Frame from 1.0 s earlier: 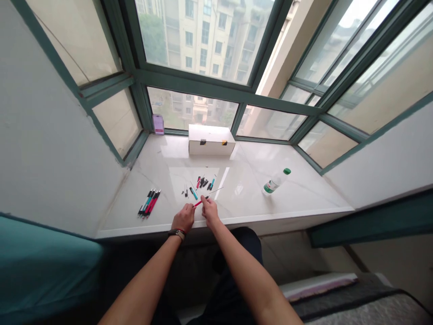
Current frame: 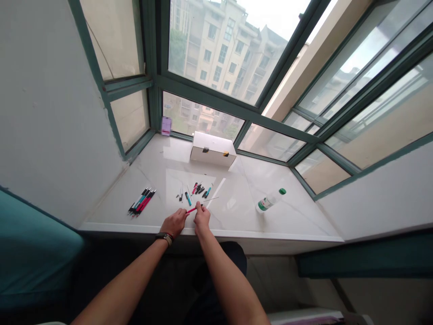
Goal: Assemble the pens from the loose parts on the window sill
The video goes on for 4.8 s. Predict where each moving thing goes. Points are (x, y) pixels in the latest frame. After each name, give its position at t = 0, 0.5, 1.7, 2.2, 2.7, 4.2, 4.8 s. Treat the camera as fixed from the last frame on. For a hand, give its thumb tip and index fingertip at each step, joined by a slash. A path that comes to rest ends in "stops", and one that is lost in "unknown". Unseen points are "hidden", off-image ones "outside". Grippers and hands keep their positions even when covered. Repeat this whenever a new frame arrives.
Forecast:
red pen with black grip: (192, 209) (191, 210) (192, 207) (193, 210) (178, 194) (192, 215) (192, 217)
left hand: (189, 215)/(187, 217) (188, 214)/(187, 216) (188, 213)/(188, 212) (188, 214)/(189, 212) (178, 203)/(178, 202) (186, 219)/(187, 219) (186, 218)/(185, 222)
right hand: (198, 201)/(196, 208) (198, 201)/(195, 206) (214, 207)/(211, 206) (211, 211)/(208, 215) (213, 210)/(211, 214) (209, 214)/(206, 211) (208, 216)/(206, 214)

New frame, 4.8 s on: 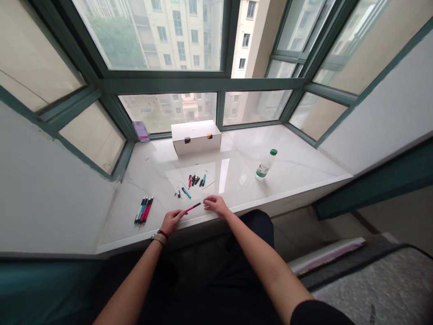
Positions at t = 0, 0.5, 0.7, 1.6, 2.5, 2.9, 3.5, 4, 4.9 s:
right hand: (206, 202)/(205, 201) (205, 202)/(205, 201) (205, 203)/(204, 202) (202, 203)/(204, 205) (203, 200)/(204, 206) (200, 203)/(205, 205) (201, 201)/(204, 207) (201, 202)/(205, 207) (201, 204)/(203, 211)

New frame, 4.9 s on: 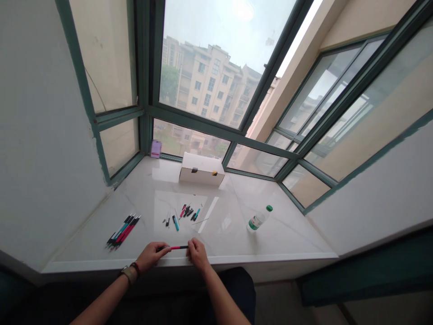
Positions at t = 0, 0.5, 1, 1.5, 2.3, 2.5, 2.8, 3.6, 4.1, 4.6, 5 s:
red pen with black grip: (177, 248) (179, 246) (179, 245) (169, 237) (161, 237) (166, 237) (166, 244) (110, 226) (114, 227) stops
left hand: (172, 247)/(171, 253) (172, 249)/(176, 246) (172, 250)/(177, 245) (164, 239)/(166, 238) (153, 234)/(154, 240) (160, 238)/(161, 238) (162, 245)/(166, 242) (104, 231)/(102, 228) (113, 235)/(115, 225) (147, 246)/(156, 241) (173, 227)/(179, 229)
right hand: (189, 241)/(188, 251) (190, 238)/(192, 251) (189, 236)/(193, 251) (201, 233)/(197, 241) (199, 234)/(196, 241) (196, 235)/(193, 244) (199, 238)/(198, 240) (204, 237)/(205, 234) stops

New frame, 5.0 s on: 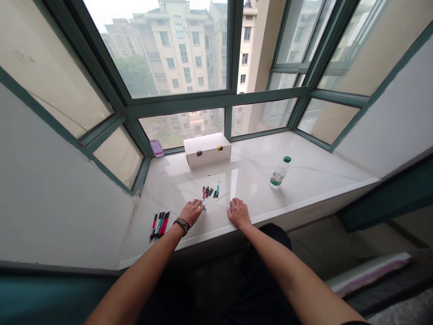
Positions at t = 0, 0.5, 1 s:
teal pen barrel with black grip: (203, 206) (204, 205) (200, 190)
left hand: (198, 210)/(205, 209) (202, 206)/(205, 207) (200, 193)/(200, 191)

